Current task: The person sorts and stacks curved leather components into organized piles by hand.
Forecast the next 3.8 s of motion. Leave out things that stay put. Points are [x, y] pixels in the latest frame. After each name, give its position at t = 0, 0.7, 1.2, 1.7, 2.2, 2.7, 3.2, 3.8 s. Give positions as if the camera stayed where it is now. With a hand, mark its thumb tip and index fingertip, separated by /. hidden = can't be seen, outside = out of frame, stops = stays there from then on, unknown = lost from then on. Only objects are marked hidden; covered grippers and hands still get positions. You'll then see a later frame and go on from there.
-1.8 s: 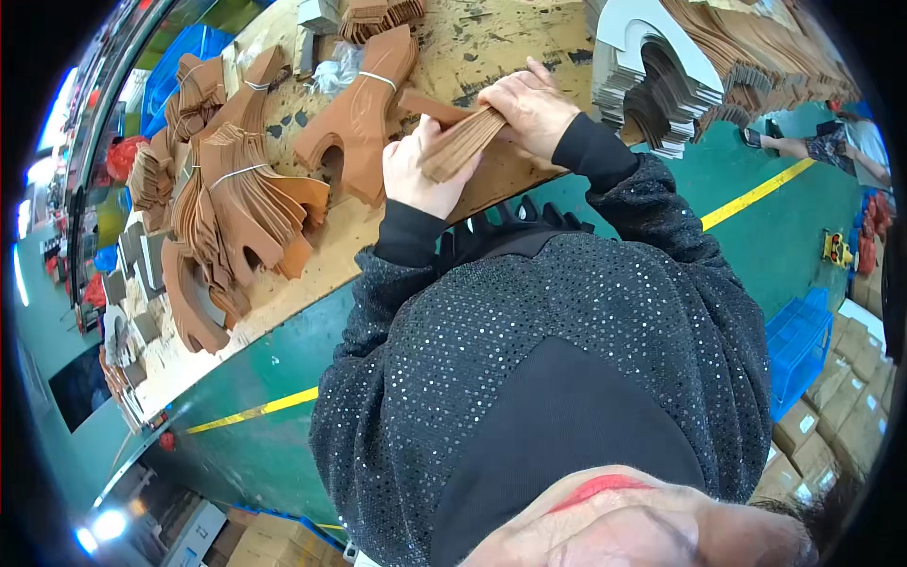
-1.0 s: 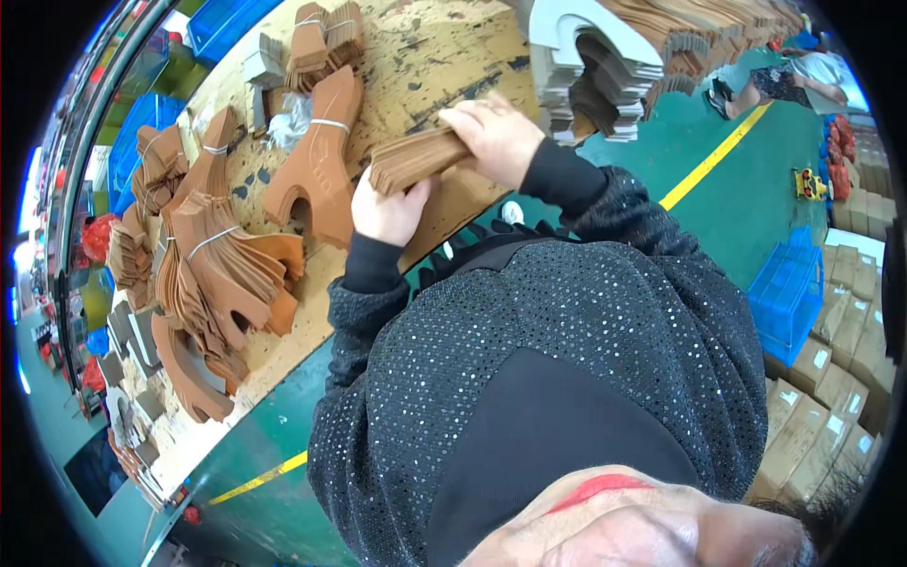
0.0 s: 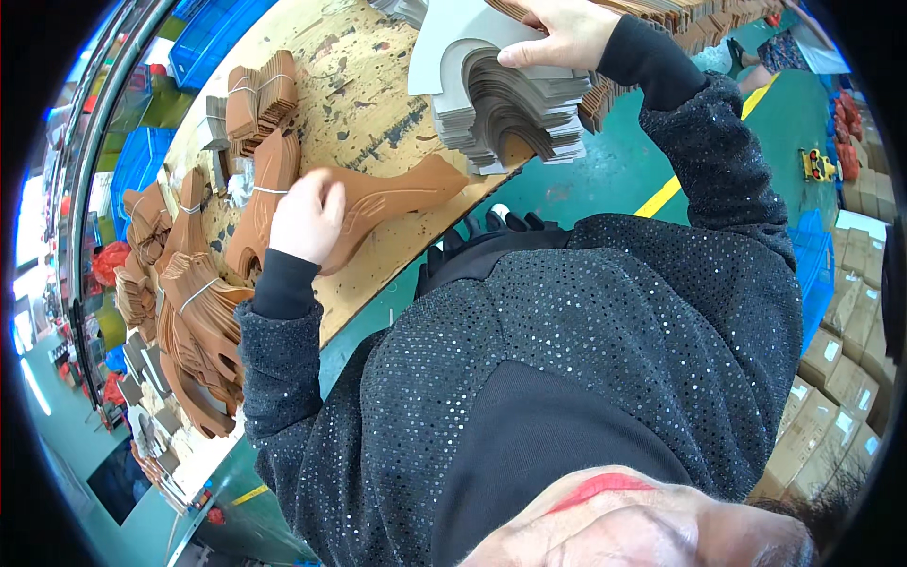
stack of brown curved leather pieces: [371, 203] [414, 189] [414, 189] [414, 189] [414, 189] [414, 189] [385, 188] [404, 183]
left hand: [345, 187]/[331, 184] [436, 40]/[461, 51] [427, 42]/[459, 53] [430, 38]/[462, 51] [430, 32]/[465, 44] [380, 182]/[352, 137] [376, 221]/[366, 176] [392, 214]/[373, 175]
right hand: [511, 53]/[515, 3] [544, 39]/outside [660, 127]/[656, 114] unknown

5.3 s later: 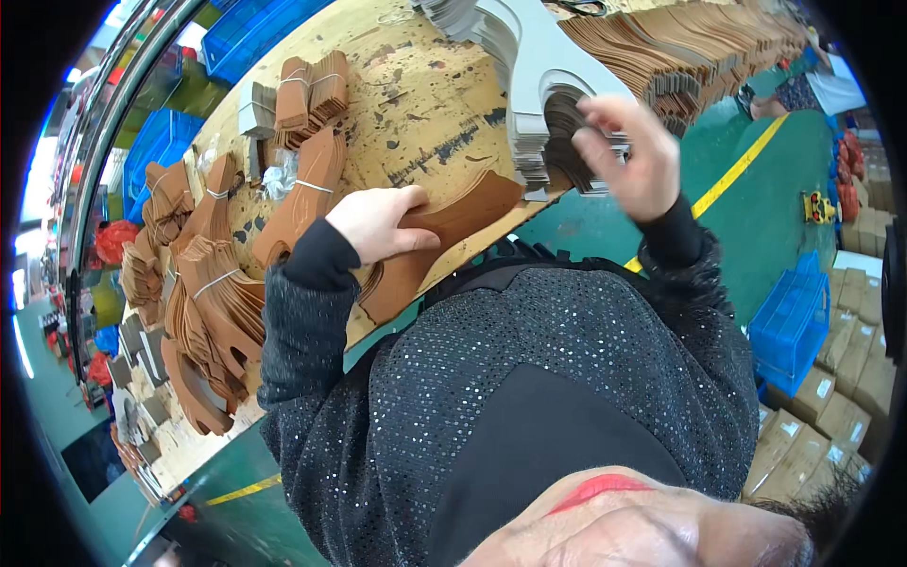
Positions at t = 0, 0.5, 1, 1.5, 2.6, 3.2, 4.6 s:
stack of brown curved leather pieces: [439, 230] [432, 222] [428, 218] [430, 222] [425, 241] [368, 262] [456, 235]
grey curved leather piece: hidden hidden hidden hidden hidden [418, 68] [430, 140]
left hand: [429, 237]/[410, 203] [436, 218]/[413, 200] [429, 228]/[414, 204] [429, 229]/[411, 205] [422, 261]/[408, 248] [426, 283]/[428, 277] [435, 229]/[432, 224]
right hand: [580, 137]/[588, 105] [509, 26]/outside outside outside [333, 117]/[346, 91] [423, 101]/[474, 70] [464, 186]/[471, 171]

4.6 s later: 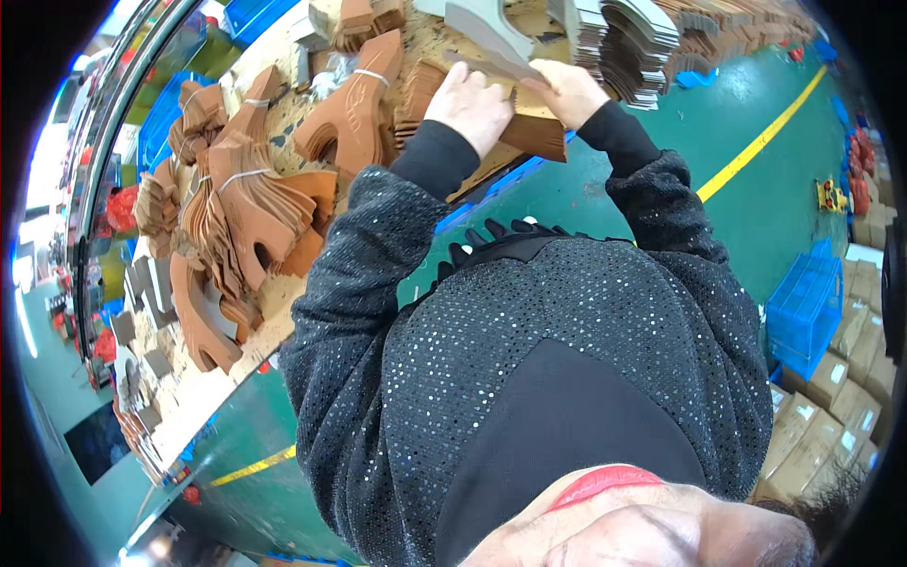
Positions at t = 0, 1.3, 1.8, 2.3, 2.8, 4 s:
stack of brown curved leather pieces: [513, 128] [439, 82] [435, 102] [408, 136] [394, 150] [467, 146]
grey curved leather piece: [493, 40] [501, 40] [489, 71] [501, 143] [432, 179] [496, 154]
left hand: [494, 120]/[491, 116] [399, 62]/[421, 51] [390, 93]/[420, 77] [387, 110]/[423, 104] [480, 152]/[485, 113] [474, 146]/[484, 126]
right hand: [524, 79]/[528, 71] [511, 84]/[501, 76] [502, 129]/[483, 111] [533, 108]/[521, 103] [491, 137]/[438, 88] [516, 144]/[496, 107]

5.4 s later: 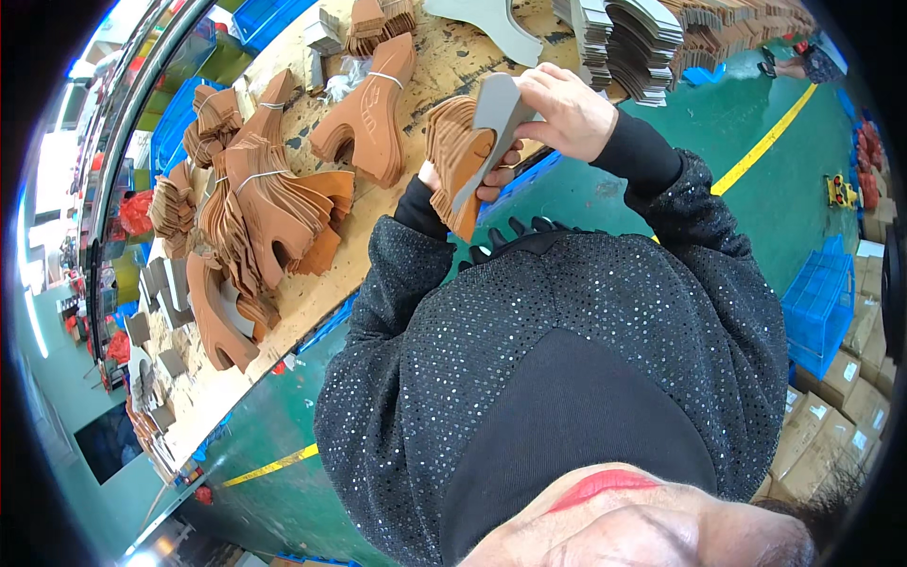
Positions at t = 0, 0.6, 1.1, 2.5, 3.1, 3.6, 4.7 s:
stack of brown curved leather pieces: [453, 153] [435, 119] [465, 152] [443, 130] [427, 118] [429, 117] [439, 124]
grey curved leather piece: [495, 125] [470, 151] [479, 172] [455, 143] [427, 133] [447, 132] [451, 142]
left hand: [475, 130]/[515, 144] [456, 140]/[489, 125] [482, 162]/[488, 129] [430, 174]/[417, 129] [454, 129]/[378, 122] [432, 123]/[381, 119] [422, 129]/[377, 122]
right hand: [525, 124]/[503, 86] [506, 137]/[497, 118] [510, 156]/[478, 116] [490, 139]/[471, 105] [473, 135]/[456, 101] [474, 136]/[458, 100] [471, 118]/[465, 69]

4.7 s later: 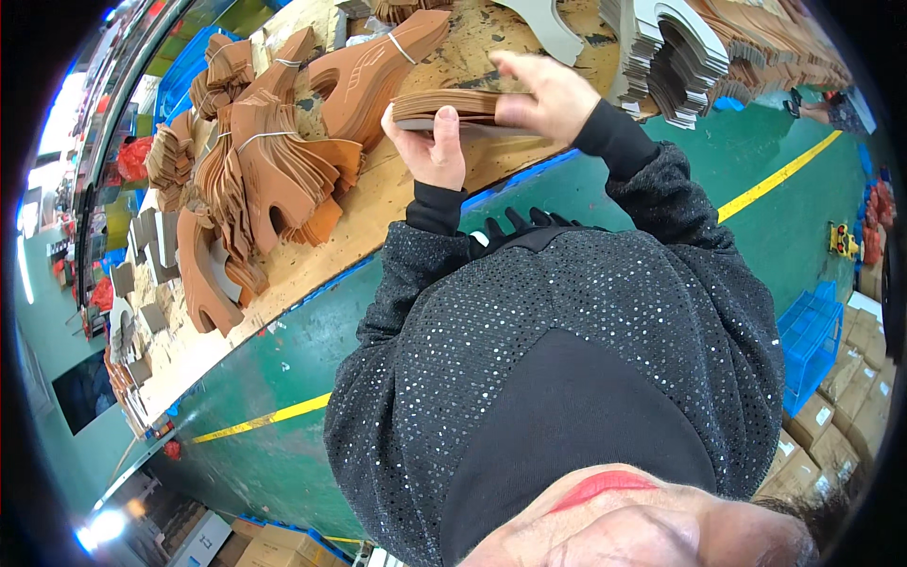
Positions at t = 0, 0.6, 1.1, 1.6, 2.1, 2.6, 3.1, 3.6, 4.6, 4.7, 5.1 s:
stack of brown curved leather pieces: [465, 106] [488, 110] [488, 110] [492, 117] [485, 118] [496, 114] [492, 113] [494, 117] [479, 111] [477, 111] [466, 111]
grey curved leather piece: [475, 128] [488, 132] [488, 130] [486, 129] [489, 131] [493, 137] [491, 146] [488, 161] [486, 141] [484, 141] [472, 135]
grey curved leather piece: [543, 20] [533, 8] [485, 19] [479, 66] [484, 85] [486, 108] [482, 118] [479, 114] [484, 130] [483, 129] [470, 126]
left hand: [446, 109]/[399, 95] [449, 113]/[400, 98] [451, 110]/[403, 95] [446, 107]/[412, 95] [451, 108]/[403, 91] [455, 115]/[399, 98] [479, 117]/[415, 101] [464, 109]/[412, 102] [473, 120]/[414, 113] [465, 119]/[413, 115] [442, 113]/[405, 109]
right hand: [499, 105]/[500, 54] [550, 36]/[566, 33] [565, 48]/[553, 30] [568, 93]/[556, 76] [580, 102]/[563, 85] [579, 122]/[549, 104] [576, 128]/[544, 117] [524, 163]/[526, 108] [533, 133]/[510, 108] [526, 135]/[507, 104] [512, 133]/[486, 94]

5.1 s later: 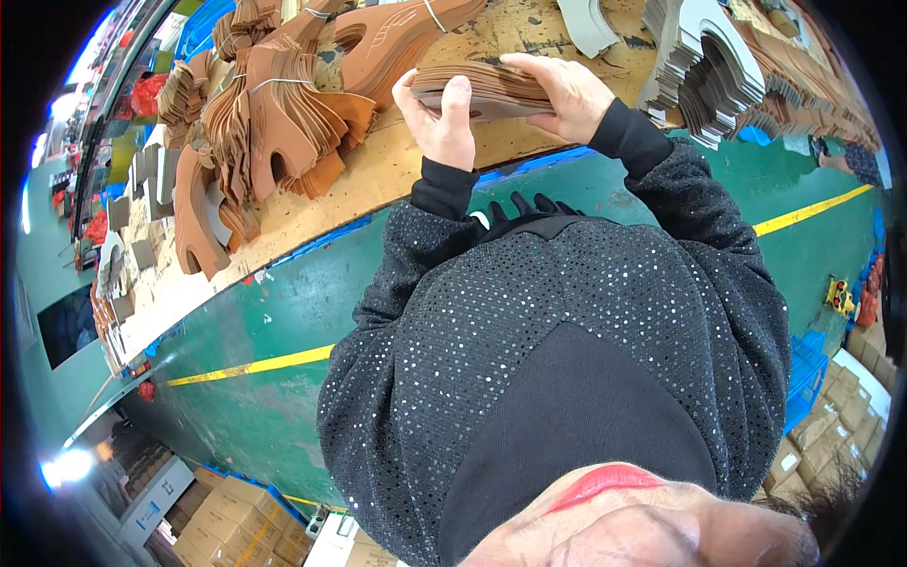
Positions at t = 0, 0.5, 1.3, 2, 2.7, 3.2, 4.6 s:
stack of brown curved leather pieces: [489, 85] [492, 83] [513, 85] [512, 85] [513, 94] [512, 95] [504, 98]
grey curved leather piece: [490, 109] [496, 107] [511, 116] stops
grey curved leather piece: [490, 99] [496, 97] [511, 108] stops
grey curved leather piece: [587, 24] [587, 24] [577, 21] [583, 17] [547, 49] [555, 53] [499, 63]
right hand: [532, 116]/[512, 71] [530, 116]/[509, 62] [572, 16]/[579, 4] outside/[619, 1] [612, 85]/[605, 70] [629, 86]/[619, 71] [611, 92]/[582, 69]

